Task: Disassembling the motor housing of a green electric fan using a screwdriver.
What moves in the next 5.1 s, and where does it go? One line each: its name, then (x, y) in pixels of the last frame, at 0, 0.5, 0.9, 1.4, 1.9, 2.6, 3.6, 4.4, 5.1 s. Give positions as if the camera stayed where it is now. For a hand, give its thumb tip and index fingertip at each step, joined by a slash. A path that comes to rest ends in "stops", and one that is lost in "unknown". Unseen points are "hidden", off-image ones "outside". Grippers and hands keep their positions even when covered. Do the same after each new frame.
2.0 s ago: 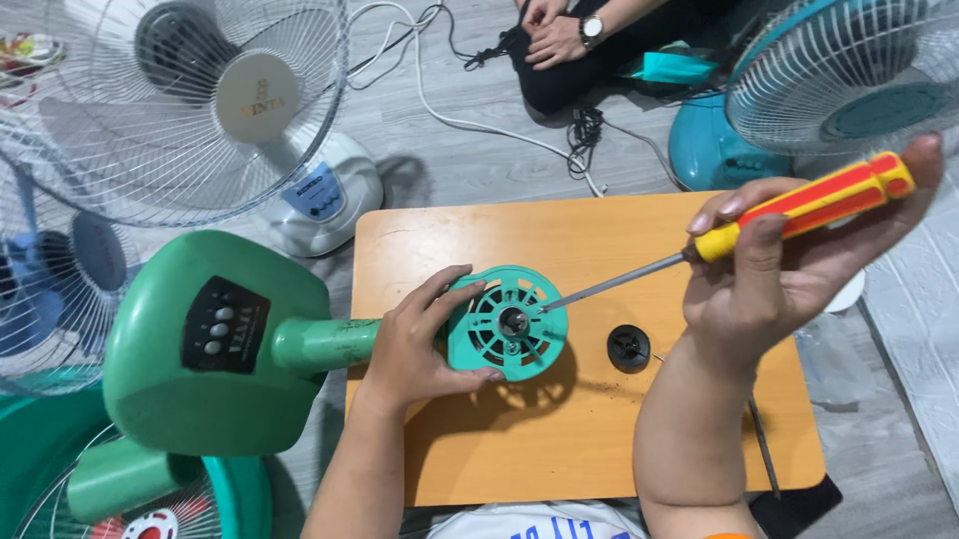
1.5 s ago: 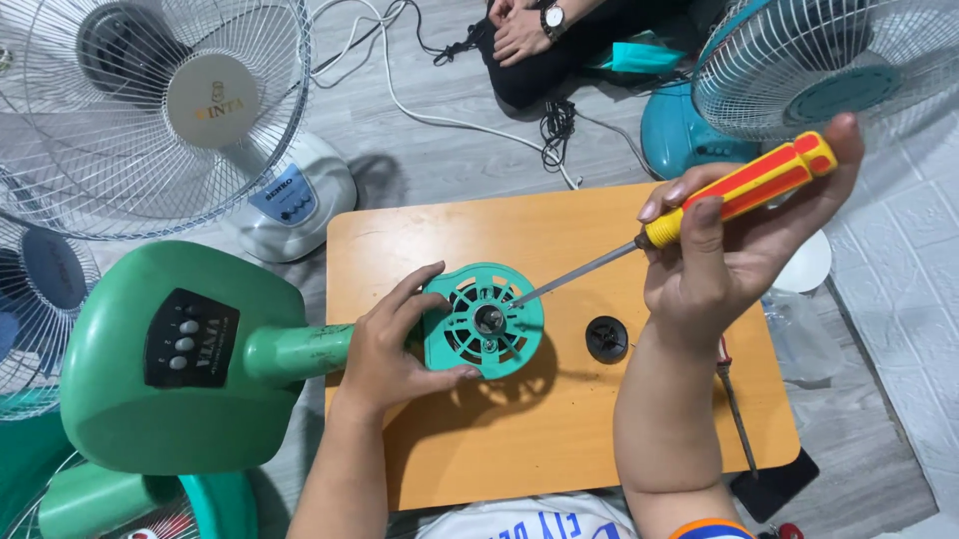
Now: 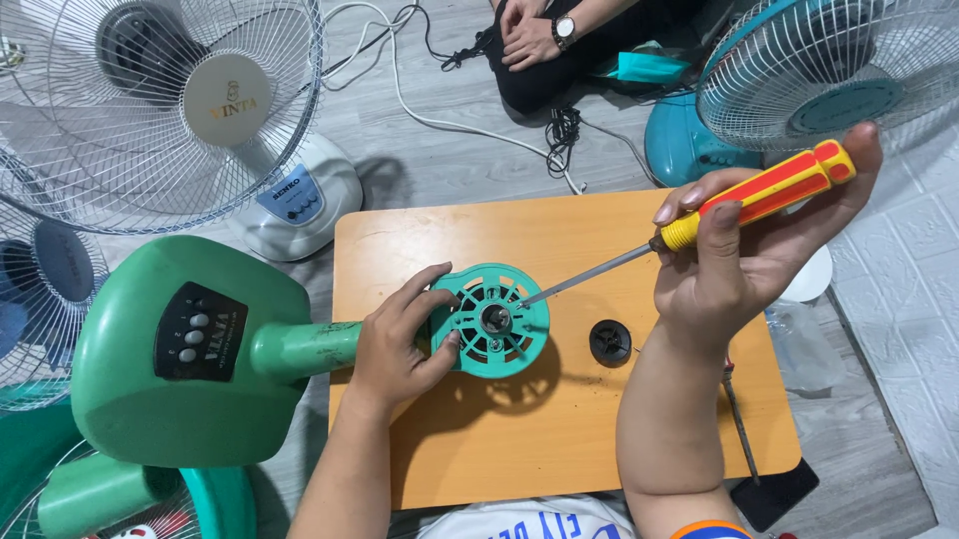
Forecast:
green electric fan body with motor: (255, 350) (253, 350) (249, 346) (249, 343) (251, 342) (257, 337) (300, 294) (304, 294) (312, 312)
teal slotted motor cover: (491, 320) (489, 319) (491, 319) (490, 319) (491, 320) (496, 326) (487, 324) (489, 329) (510, 289)
red and yellow screwdriver: (691, 226) (681, 227) (677, 227) (640, 242) (608, 268) (633, 273) (703, 178) (547, 261) (548, 253)
left hand: (453, 339)/(452, 303) (456, 341)/(452, 304) (477, 363)/(453, 303) (477, 366)/(454, 301) (477, 365)/(456, 300) (484, 388)/(454, 300) (476, 381)/(460, 299) (470, 373)/(455, 288) (502, 351)/(472, 247)
right hand: (706, 193)/(875, 142) (689, 203)/(858, 150) (670, 215)/(825, 163) (636, 236)/(786, 190) (592, 278)/(719, 234) (629, 296)/(762, 235) (765, 138)/(737, 142) (519, 242)/(525, 194) (522, 238)/(527, 187)

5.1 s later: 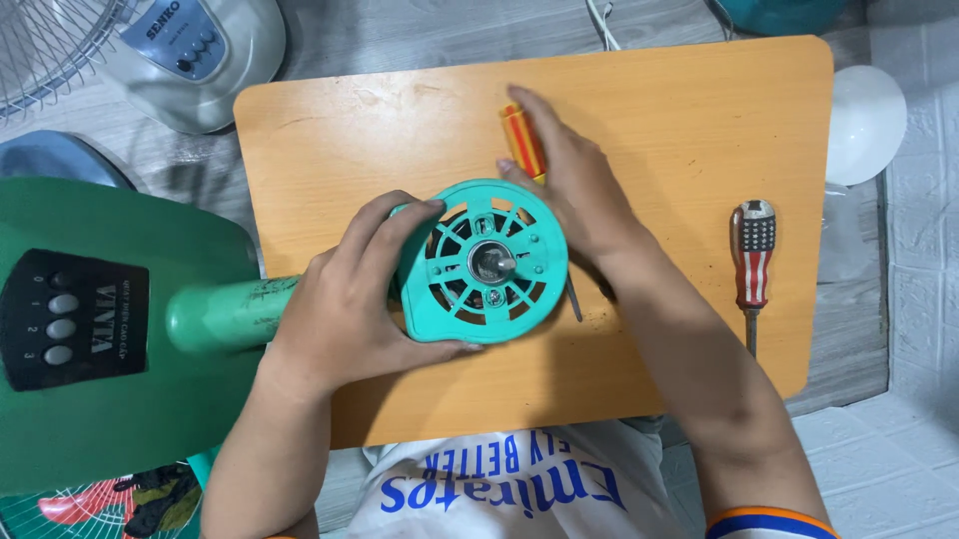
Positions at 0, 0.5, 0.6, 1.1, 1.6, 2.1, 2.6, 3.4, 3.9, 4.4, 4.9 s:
green electric fan body with motor: (183, 320) (163, 328) (162, 329) (152, 338) (152, 326) (146, 359) (146, 358) (145, 351) stops
red and yellow screwdriver: (539, 187) (870, 337) (808, 334) (721, 333) (696, 327) (548, 310) (519, 290) (544, 335) (551, 311) (571, 332) (516, 395)
right hand: (505, 163)/(518, 83) (877, 349)/(939, 284) (906, 408)/(911, 289) (807, 379)/(858, 301) (693, 346)/(912, 304) (589, 311)/(635, 258) (510, 252)/(543, 211) (557, 336)/(445, 286) (631, 332)/(589, 249) (523, 249)/(576, 161) (587, 422)/(529, 401)

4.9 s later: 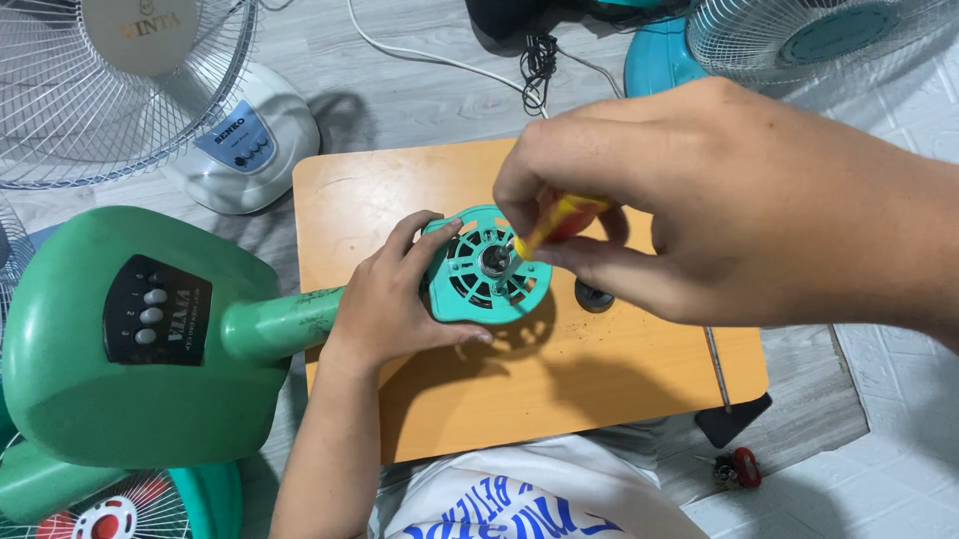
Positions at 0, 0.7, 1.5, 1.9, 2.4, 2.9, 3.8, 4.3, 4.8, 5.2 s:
green electric fan body with motor: (232, 332) (231, 336) (238, 329) (233, 333) (238, 329) (287, 300) (330, 260) (332, 243) (329, 244) (326, 264)
teal slotted motor cover: (489, 265) (486, 261) (486, 263) (489, 255) (601, 199) (634, 210) (639, 217) stops
red and yellow screwdriver: (542, 232) (700, 239) (624, 310) (619, 307) (720, 288) (730, 282) hidden hidden outside (832, 446)
left hand: (482, 335)/(458, 226) (483, 331)/(450, 215) (490, 341)/(449, 213) (490, 345)/(436, 202) (476, 311)/(464, 235) (483, 326)/(467, 251) (489, 349)/(469, 289) (493, 333)/(474, 296) (491, 315)/(488, 283) (492, 332)/(483, 260)
right hand: (582, 252)/(551, 220) (743, 269)/(795, 195) (539, 261)/(537, 238) (544, 237)/(542, 243) (676, 190)/(666, 198) (678, 210)/(668, 214) unknown

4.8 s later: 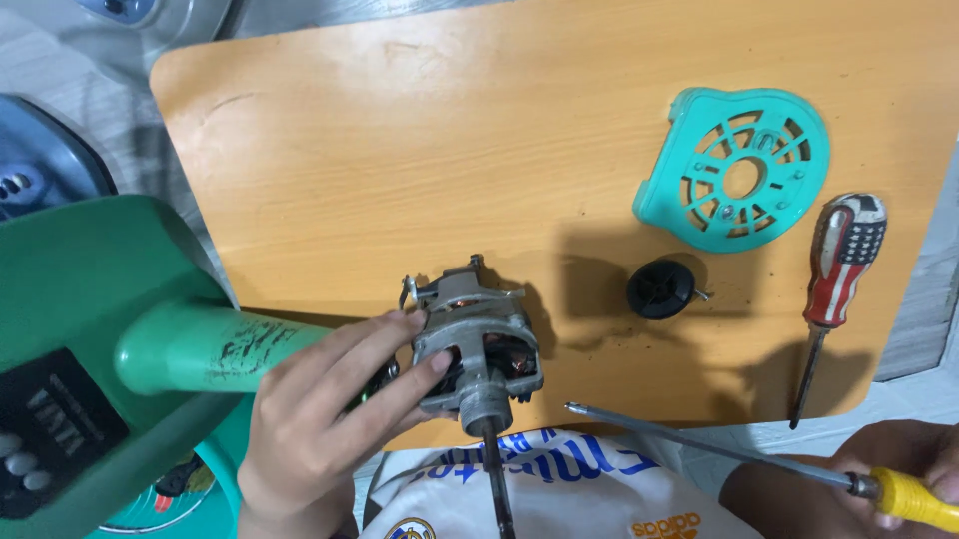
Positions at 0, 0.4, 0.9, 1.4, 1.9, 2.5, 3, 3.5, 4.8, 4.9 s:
green electric fan body with motor: (150, 352) (138, 410) (134, 453) (125, 476) (134, 439) (168, 415) (155, 431) outside outside outside
red and yellow screwdriver: (869, 487) (892, 468) (881, 461) (832, 437) (820, 402) (827, 424) (828, 412) (817, 374) (779, 346) (778, 344)
left hand: (446, 389)/(439, 352) (444, 419)/(428, 329) (438, 415)/(408, 322) (454, 418)/(436, 293) (462, 387)/(451, 280) (427, 391)/(469, 252) (402, 363)/(424, 240) unknown
right hand: outside (956, 490)/outside (934, 510)/(928, 491) outside/(943, 461) outside outside outside outside (948, 373)/(939, 349) (947, 372)/(941, 347)

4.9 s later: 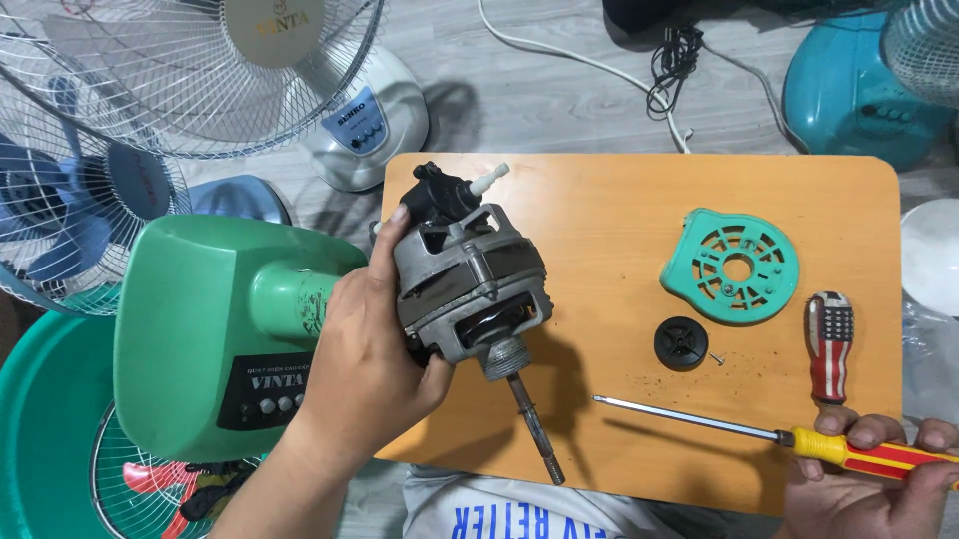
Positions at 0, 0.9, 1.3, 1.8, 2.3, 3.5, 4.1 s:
green electric fan body with motor: (292, 301) (299, 288) (185, 270) (203, 246) (224, 222) outside outside
red and yellow screwdriver: (790, 439) (751, 427) (755, 427) (742, 449) (769, 428) (789, 486) (803, 438)
left hand: (436, 336)/(395, 215) (433, 319)/(376, 219) (418, 309)/(283, 215) (465, 259)/(498, 234) (513, 260)/(567, 270) (487, 385)/(334, 480) (406, 363)/(61, 349)
right hand: (948, 471)/(933, 443) (895, 446)/(872, 421) (902, 454)/(884, 432) (888, 478)/(876, 460) (930, 506)/(917, 473) outside outside/(952, 487)

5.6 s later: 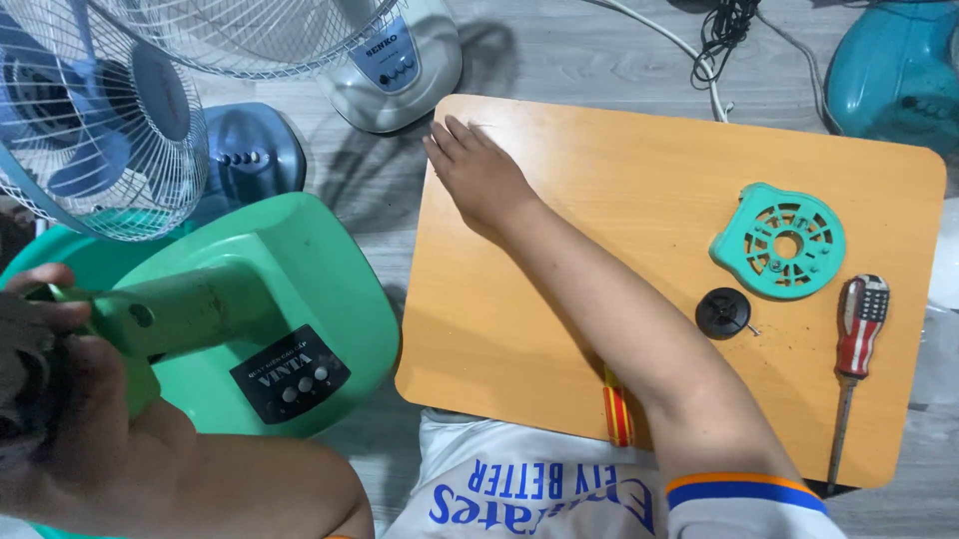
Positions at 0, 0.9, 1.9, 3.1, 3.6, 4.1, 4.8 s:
green electric fan body with motor: (210, 307) (314, 256) (358, 204) (330, 238) (352, 231) (351, 228) (346, 238)
teal slotted motor cover: (781, 241) (781, 241) (781, 241) (781, 241) (781, 241) (781, 241) (755, 222)
left hand: (103, 336)/(67, 333) (410, 280)/(418, 143) (484, 273)/(532, 214) (507, 251)/(555, 176) (489, 238)/(543, 170) (488, 240)/(543, 169) (497, 248)/(548, 167)
right hand: (457, 177)/(431, 139) (709, 358)/(693, 341) (753, 359)/(742, 355) (740, 366)/(738, 368) unknown

